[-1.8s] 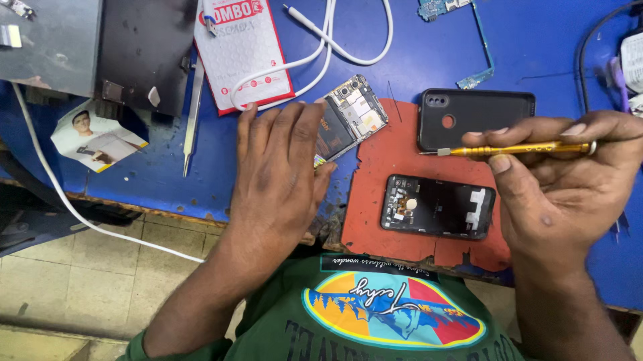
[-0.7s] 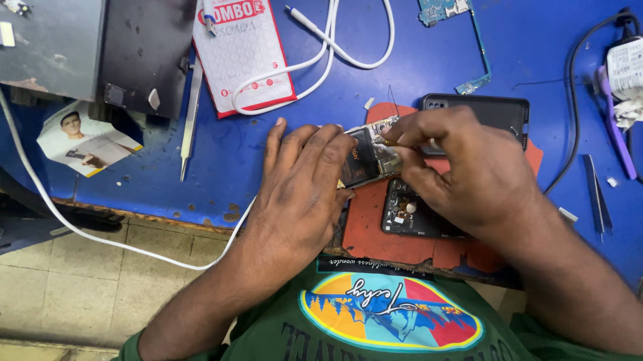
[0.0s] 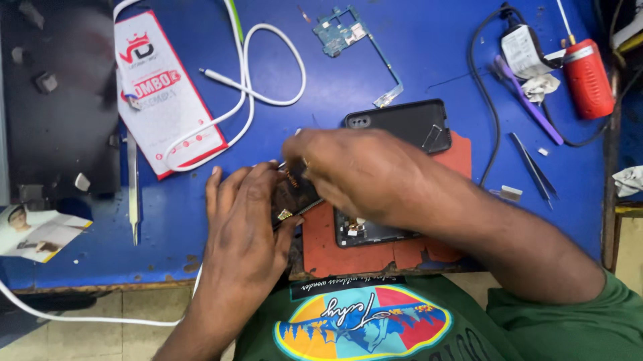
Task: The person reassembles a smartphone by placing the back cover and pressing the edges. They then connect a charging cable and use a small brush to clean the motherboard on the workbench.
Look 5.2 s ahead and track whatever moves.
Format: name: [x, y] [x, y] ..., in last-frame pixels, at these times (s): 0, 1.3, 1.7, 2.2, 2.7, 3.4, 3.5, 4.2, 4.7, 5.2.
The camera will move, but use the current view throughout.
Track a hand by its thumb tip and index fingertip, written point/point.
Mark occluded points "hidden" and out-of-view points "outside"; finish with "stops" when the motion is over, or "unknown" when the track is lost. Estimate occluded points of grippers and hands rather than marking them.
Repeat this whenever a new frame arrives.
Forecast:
gold precision screwdriver: [301, 163] [495, 169] [485, 172] stops
Redmi smartphone: [296, 191] [310, 174] [339, 184] [355, 189] [368, 180] [436, 185] [415, 193] [391, 206] stops
white charging cable: [70, 319] [70, 319] [74, 291] [98, 300] [80, 306] [72, 301] [81, 289] stops
left hand: [294, 218]/[273, 165] [300, 217]/[284, 167] [326, 224]/[310, 190] [336, 240]/[319, 186] [288, 231]/[285, 232] [280, 242]/[271, 224] [300, 242]/[293, 218] [361, 258]/[348, 182] [350, 246]/[349, 181] [356, 240]/[347, 180]
right hand: [310, 178]/[295, 150] [493, 175]/[501, 172] [448, 192]/[457, 163] [345, 207]/[329, 190] [362, 199]/[360, 170] [444, 203]/[465, 175] [429, 206]/[444, 188] [406, 221]/[399, 210] [391, 231]/[387, 213] [385, 239]/[386, 214]

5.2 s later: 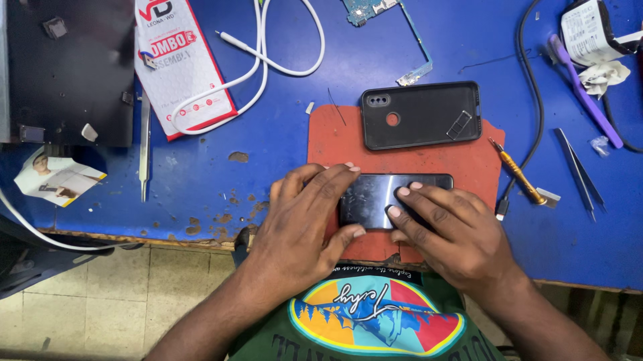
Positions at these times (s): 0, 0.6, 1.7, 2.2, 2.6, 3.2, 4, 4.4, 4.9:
Redmi smartphone: [396, 202] [390, 202] [382, 216] [375, 211] [373, 214] [380, 213] [387, 202] [379, 212] [375, 195]
left hand: [360, 234]/[353, 170] [355, 225]/[355, 161] [346, 214]/[367, 201] [355, 214]/[363, 198] [346, 207]/[365, 197] [332, 213]/[362, 198] [338, 206]/[362, 190] [328, 217]/[366, 191] [351, 202]/[350, 188]
right hand: [394, 235]/[395, 208] [396, 241]/[393, 208] [396, 229]/[404, 207] [395, 227]/[407, 206] [393, 229]/[406, 210] [415, 223]/[419, 211] [418, 200]/[415, 181] [435, 206]/[431, 196] [400, 220]/[421, 175]

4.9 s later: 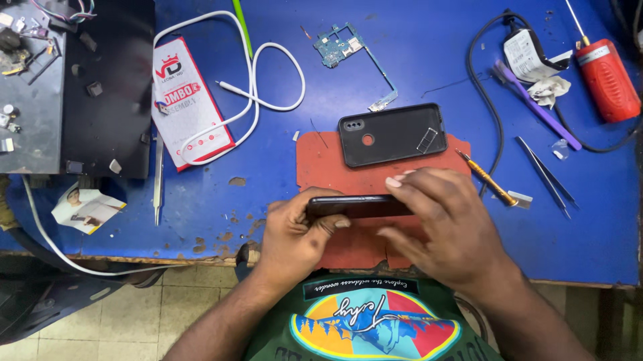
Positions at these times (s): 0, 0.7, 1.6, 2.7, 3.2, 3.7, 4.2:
Redmi smartphone: [364, 206] [396, 145] [422, 97] [425, 97] [426, 98] [404, 102] [386, 119]
left hand: [345, 214]/[343, 202] [372, 160]/[371, 132] [393, 96]/[397, 75] [393, 99]/[396, 81] [393, 100]/[397, 82] [385, 80]/[388, 57] [381, 75]/[367, 90]
right hand: [388, 226]/[396, 184] [399, 175]/[426, 106] [416, 137]/[458, 66] [418, 137]/[462, 64] [416, 138]/[460, 66] [423, 137]/[414, 104] [406, 157]/[395, 127]

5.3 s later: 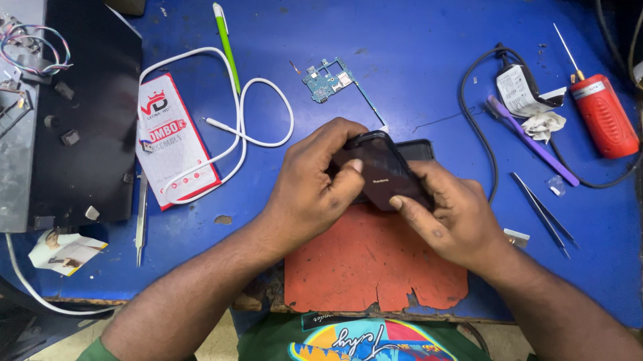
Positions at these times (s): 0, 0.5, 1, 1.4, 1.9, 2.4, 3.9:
Redmi smartphone: [380, 173] [554, 95] [553, 103] [570, 104] [433, 144] [375, 166] [358, 134]
black protective phone case: [416, 151] [400, 172] [404, 171] [375, 110] [353, 165] [369, 162] hidden
left hand: [354, 164]/[364, 141] [383, 204]/[386, 139] [366, 192]/[376, 180] [338, 141]/[346, 116] [345, 126]/[355, 116] [384, 173]/[376, 125] [324, 104]/[334, 103]
right hand: [400, 202]/[400, 171] [522, 138]/[548, 83] [523, 139]/[554, 81] [541, 137]/[571, 80] [437, 174]/[453, 115] [381, 192]/[418, 122] [420, 159]/[451, 97]

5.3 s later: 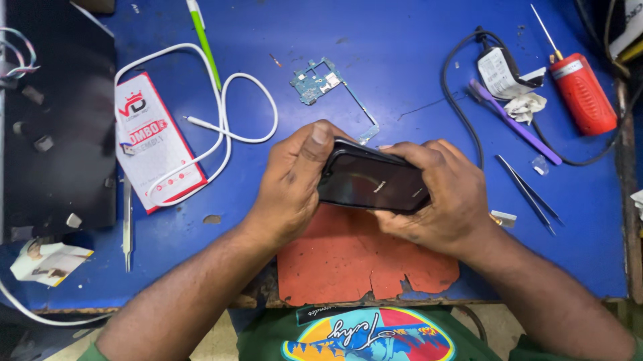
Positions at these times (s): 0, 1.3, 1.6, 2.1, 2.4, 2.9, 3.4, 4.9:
Redmi smartphone: [375, 180] [386, 160] [292, 84] [298, 94] [315, 97] [311, 148] [311, 147] [369, 128]
SIM card tray: [395, 151] [395, 151] [395, 151] [395, 154] [420, 130] [416, 176] [415, 187] hidden
left hand: [318, 130]/[352, 156] [370, 182]/[375, 167] [339, 138]/[326, 90] [357, 149]/[350, 121] [357, 162]/[342, 115] [366, 188]/[336, 150] [370, 181]/[338, 150] [346, 177]/[349, 124]
right hand: [380, 205]/[393, 145] [410, 183]/[417, 120] [424, 146]/[421, 133] [403, 163]/[412, 150] [423, 139]/[428, 120] [431, 179]/[449, 176] [422, 184]/[436, 179] [446, 147]/[461, 107]

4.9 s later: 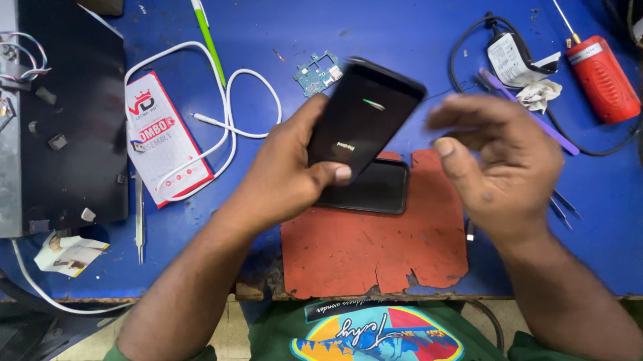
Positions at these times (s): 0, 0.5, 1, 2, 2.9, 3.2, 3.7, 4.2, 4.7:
Redmi smartphone: [364, 122] [350, 182] [353, 184] [354, 166] [395, 126] [298, 186] [268, 205] [273, 199] [256, 204]
black protective phone case: [367, 188] [349, 208] [353, 210] [352, 176] [375, 149] [270, 210] [240, 223] [246, 221] [234, 225]
white charging cable: [52, 302] [52, 302] [52, 302] [52, 302] [121, 308] [86, 334] [82, 339] [87, 338] [94, 334]
left hand: [343, 172]/[343, 119] [321, 191]/[337, 146] [318, 216]/[336, 155] [309, 164]/[332, 149] [269, 307]/[276, 299] [254, 313]/[261, 308] [251, 287]/[254, 297] [249, 284]/[253, 290] [245, 277]/[253, 279]
right hand: [440, 138]/[454, 97] [366, 204]/[358, 154] [374, 211]/[367, 157] [381, 178]/[376, 158] [389, 172]/[386, 115] [312, 220]/[301, 200] [286, 228]/[275, 212] [269, 249]/[274, 196] [254, 252]/[255, 201]

